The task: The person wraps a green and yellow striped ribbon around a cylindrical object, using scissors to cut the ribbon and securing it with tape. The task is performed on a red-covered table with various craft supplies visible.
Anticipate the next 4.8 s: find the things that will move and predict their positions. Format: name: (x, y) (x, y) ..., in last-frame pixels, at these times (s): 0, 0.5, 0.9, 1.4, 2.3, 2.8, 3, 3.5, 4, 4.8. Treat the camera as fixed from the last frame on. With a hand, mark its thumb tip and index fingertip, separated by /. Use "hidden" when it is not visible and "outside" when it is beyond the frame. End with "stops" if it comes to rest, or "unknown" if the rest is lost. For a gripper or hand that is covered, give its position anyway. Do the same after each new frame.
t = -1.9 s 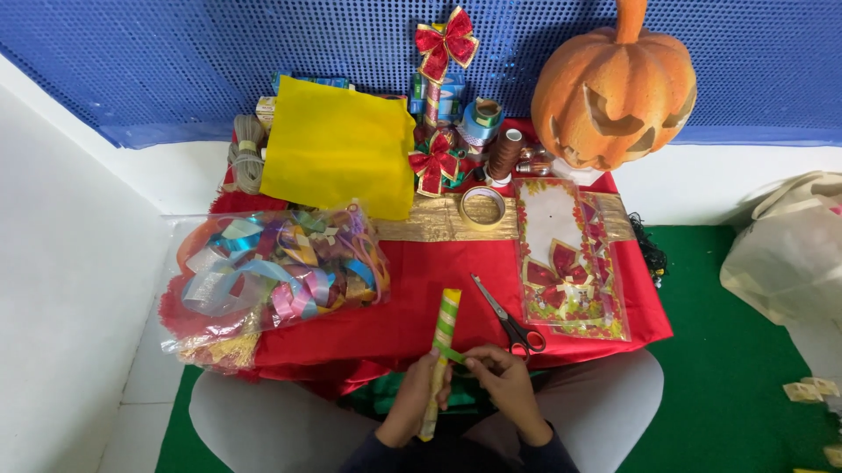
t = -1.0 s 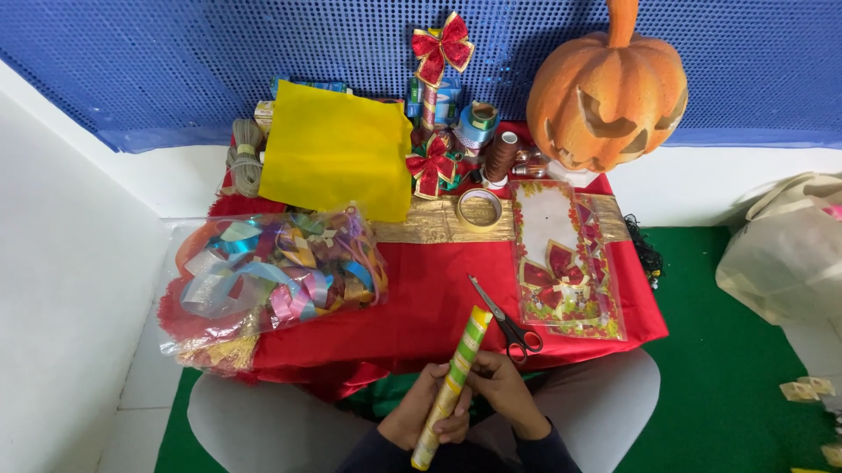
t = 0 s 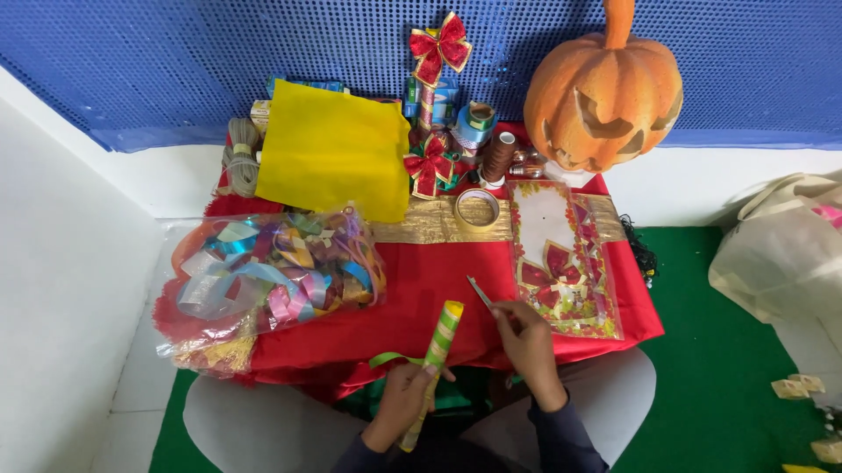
left hand: (434, 361)/(453, 382) (433, 362)/(449, 381) (428, 360)/(443, 380) (429, 359)/(445, 381) (441, 362)/(431, 402) (444, 364)/(425, 397) (444, 365)/(429, 398) (448, 368)/(428, 401) stops
right hand: (498, 312)/(490, 307) (479, 279)/(478, 285) (471, 277)/(474, 284) (475, 270)/(475, 282) (449, 366)/(448, 373) (448, 364)/(444, 371) (451, 363)/(449, 368) (453, 366)/(452, 370) (454, 372)/(458, 378) (456, 365)/(457, 370)

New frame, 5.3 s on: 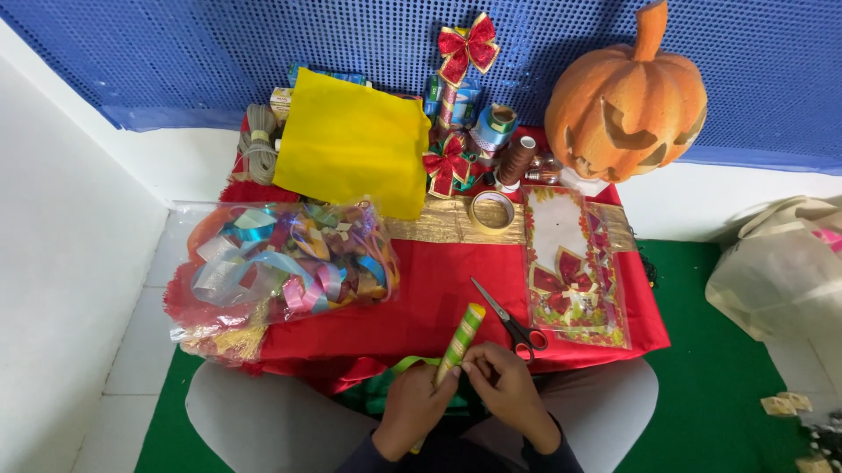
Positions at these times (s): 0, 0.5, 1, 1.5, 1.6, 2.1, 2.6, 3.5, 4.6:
yellow striped tube: (445, 374) (443, 374) (445, 372) (442, 374) (443, 374) (446, 375) (445, 388) (475, 350) (459, 339)
green ribbon: (453, 353) (451, 353) (451, 352) (449, 350) (451, 350) (454, 350) (457, 357) (482, 339) (461, 337)
left hand: (459, 365)/(437, 395) (459, 366)/(437, 395) (459, 367)/(439, 393) (452, 359)/(452, 390) (454, 361)/(451, 394) (457, 363)/(454, 396) (448, 365)/(458, 406) (473, 386)/(459, 361) (447, 370)/(454, 362)
right hand: (465, 362)/(465, 369) (465, 363)/(465, 366) (463, 360)/(478, 366) (464, 354)/(461, 336) (460, 358)/(456, 335) (455, 356)/(452, 359) (466, 371)/(442, 345) (478, 349)/(476, 339) (476, 353)/(473, 356)

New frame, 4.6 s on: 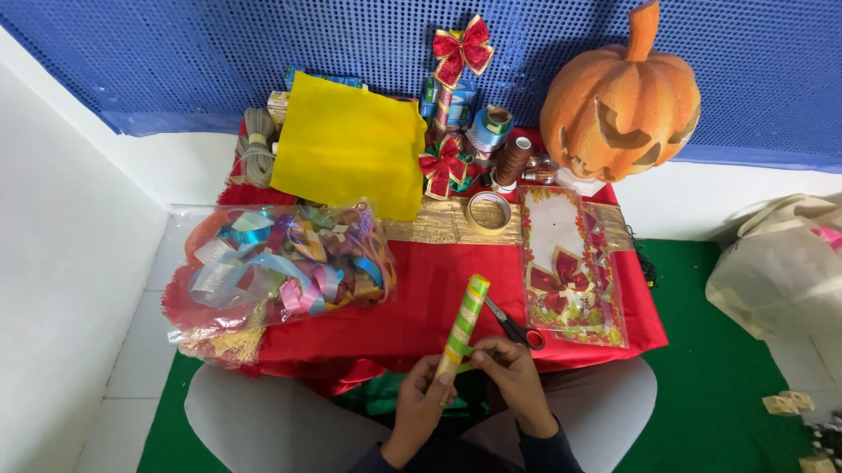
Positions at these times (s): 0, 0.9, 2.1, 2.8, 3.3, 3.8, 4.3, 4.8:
yellow striped tube: (458, 339) (460, 362) (461, 338) (460, 338) (459, 354) (476, 341) stops
green ribbon: (460, 338) (464, 347) (467, 329) (465, 329) (464, 342) (481, 329) stops
left hand: (447, 371)/(453, 362) (447, 371)/(467, 389) (450, 365)/(451, 360) (448, 363)/(444, 335) (443, 359)/(468, 366) (449, 365)/(452, 355) (456, 373)/(453, 366) (446, 362)/(465, 365)
right hand: (475, 353)/(472, 356) (466, 367)/(457, 354) (465, 355)/(468, 339) (465, 357)/(472, 341) (461, 364)/(450, 347) (473, 354)/(465, 342) (479, 347)/(471, 332) (472, 353)/(464, 342)

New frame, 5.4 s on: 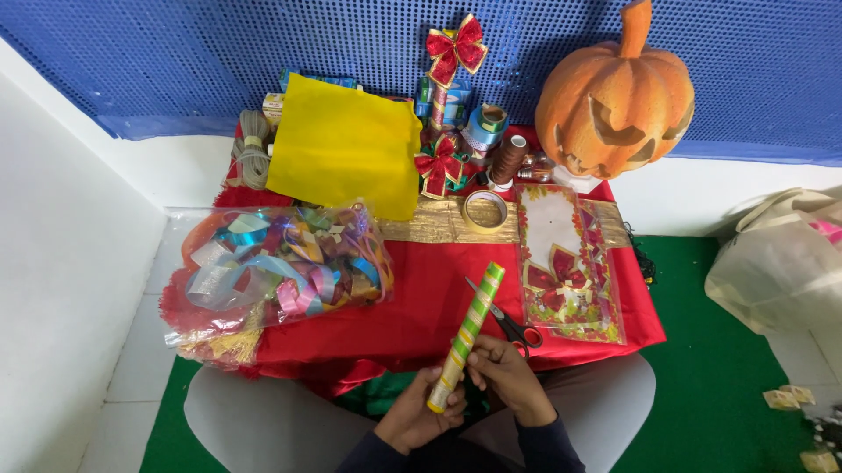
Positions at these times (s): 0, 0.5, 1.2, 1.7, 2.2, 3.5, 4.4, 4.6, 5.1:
yellow striped tube: (466, 338) (470, 337) (460, 345) (450, 350) (438, 350) (440, 349) (436, 341) (435, 332) (426, 341)
green ribbon: (471, 326) (473, 327) (461, 337) (450, 339) (436, 341) (439, 341) (434, 336) (434, 331) (422, 338)
left hand: (443, 367)/(463, 378) (449, 365)/(473, 378) (445, 352)/(453, 347) (454, 356)/(454, 353) (431, 354)/(452, 344) (432, 344)/(457, 345) (433, 347)/(461, 334) (444, 351)/(451, 315) (457, 356)/(457, 341)
right hand: (467, 354)/(453, 348) (472, 355)/(460, 347) (460, 365)/(450, 354) (459, 370)/(450, 360) (458, 372)/(459, 376) (451, 368)/(433, 357) (458, 353)/(447, 356) (475, 354)/(475, 359) (472, 358)/(471, 356)

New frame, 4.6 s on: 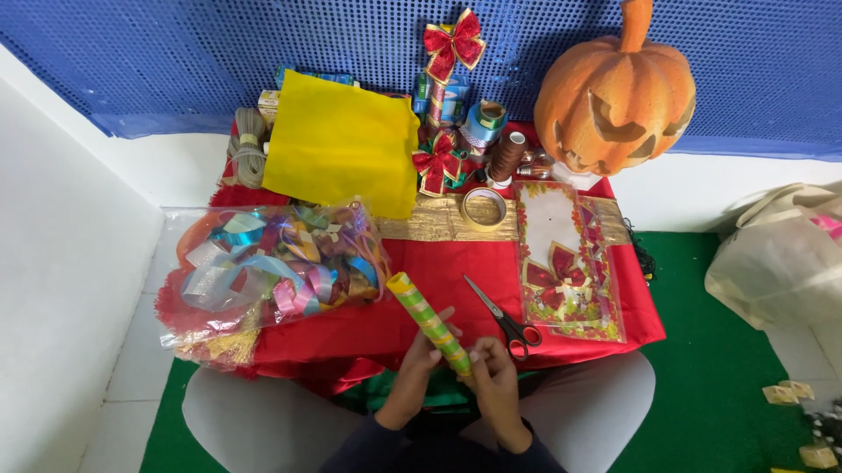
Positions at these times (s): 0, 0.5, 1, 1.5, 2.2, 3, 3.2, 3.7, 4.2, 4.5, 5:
yellow striped tube: (433, 328) (424, 337) (425, 341) (427, 345) (430, 328) (420, 334) (417, 334) (420, 336) stops
green ribbon: (432, 327) (420, 335) (421, 339) (423, 341) (426, 324) (412, 330) (409, 330) (412, 331) stops
left hand: (441, 348)/(449, 311) (455, 352)/(455, 338) (450, 362)/(454, 338) (451, 365)/(455, 338) (461, 356)/(455, 338) (450, 355)/(450, 339) (447, 355)/(446, 338) (449, 358)/(449, 341) (447, 358)/(446, 343) (448, 358)/(446, 342) (453, 361)/(452, 354)
right hand: (474, 350)/(473, 355) (470, 355)/(469, 352) (468, 357)/(467, 357) (464, 358)/(457, 352) (470, 351)/(465, 331) (508, 324)/(510, 307) (575, 295)/(571, 285) (574, 288)/(571, 276) (572, 286)/(574, 276) (539, 315)/(534, 313) (469, 357)/(470, 365)

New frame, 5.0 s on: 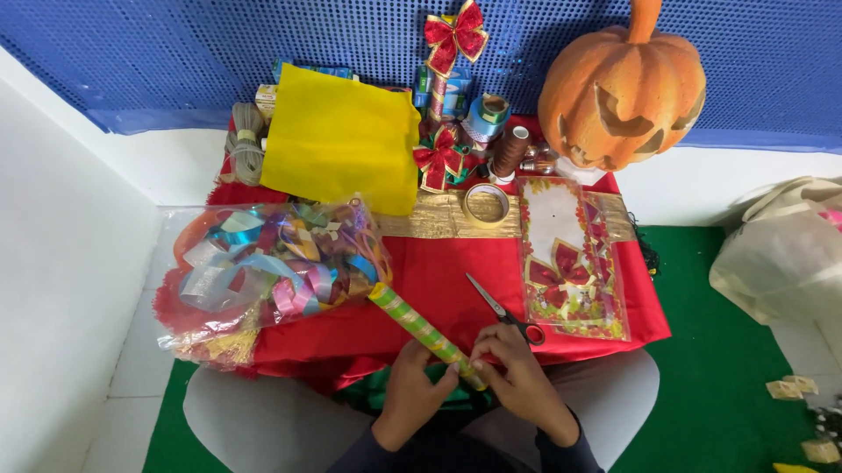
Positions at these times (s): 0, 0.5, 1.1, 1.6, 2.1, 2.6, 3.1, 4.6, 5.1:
yellow striped tube: (428, 336) (432, 337) (431, 336) (426, 338) (431, 348) (430, 345) (425, 338) (438, 297) (443, 305)
green ribbon: (421, 330) (426, 330) (424, 330) (419, 332) (423, 341) (422, 338) (419, 334) (436, 292) (442, 298)
left hand: (456, 361)/(456, 354) (459, 364)/(455, 362) (458, 358)/(453, 359) (453, 362)/(454, 353) (460, 372)/(465, 355) (457, 369)/(464, 357) (453, 365)/(458, 352) (446, 361)/(445, 369) (449, 386)/(452, 394)
right hand: (472, 358)/(474, 365) (471, 359)/(471, 364) (466, 359)/(470, 355) (472, 346)/(473, 339) (465, 365)/(460, 360) (467, 362)/(456, 354) (460, 364)/(452, 352) (466, 353)/(453, 350) (462, 356)/(442, 350)

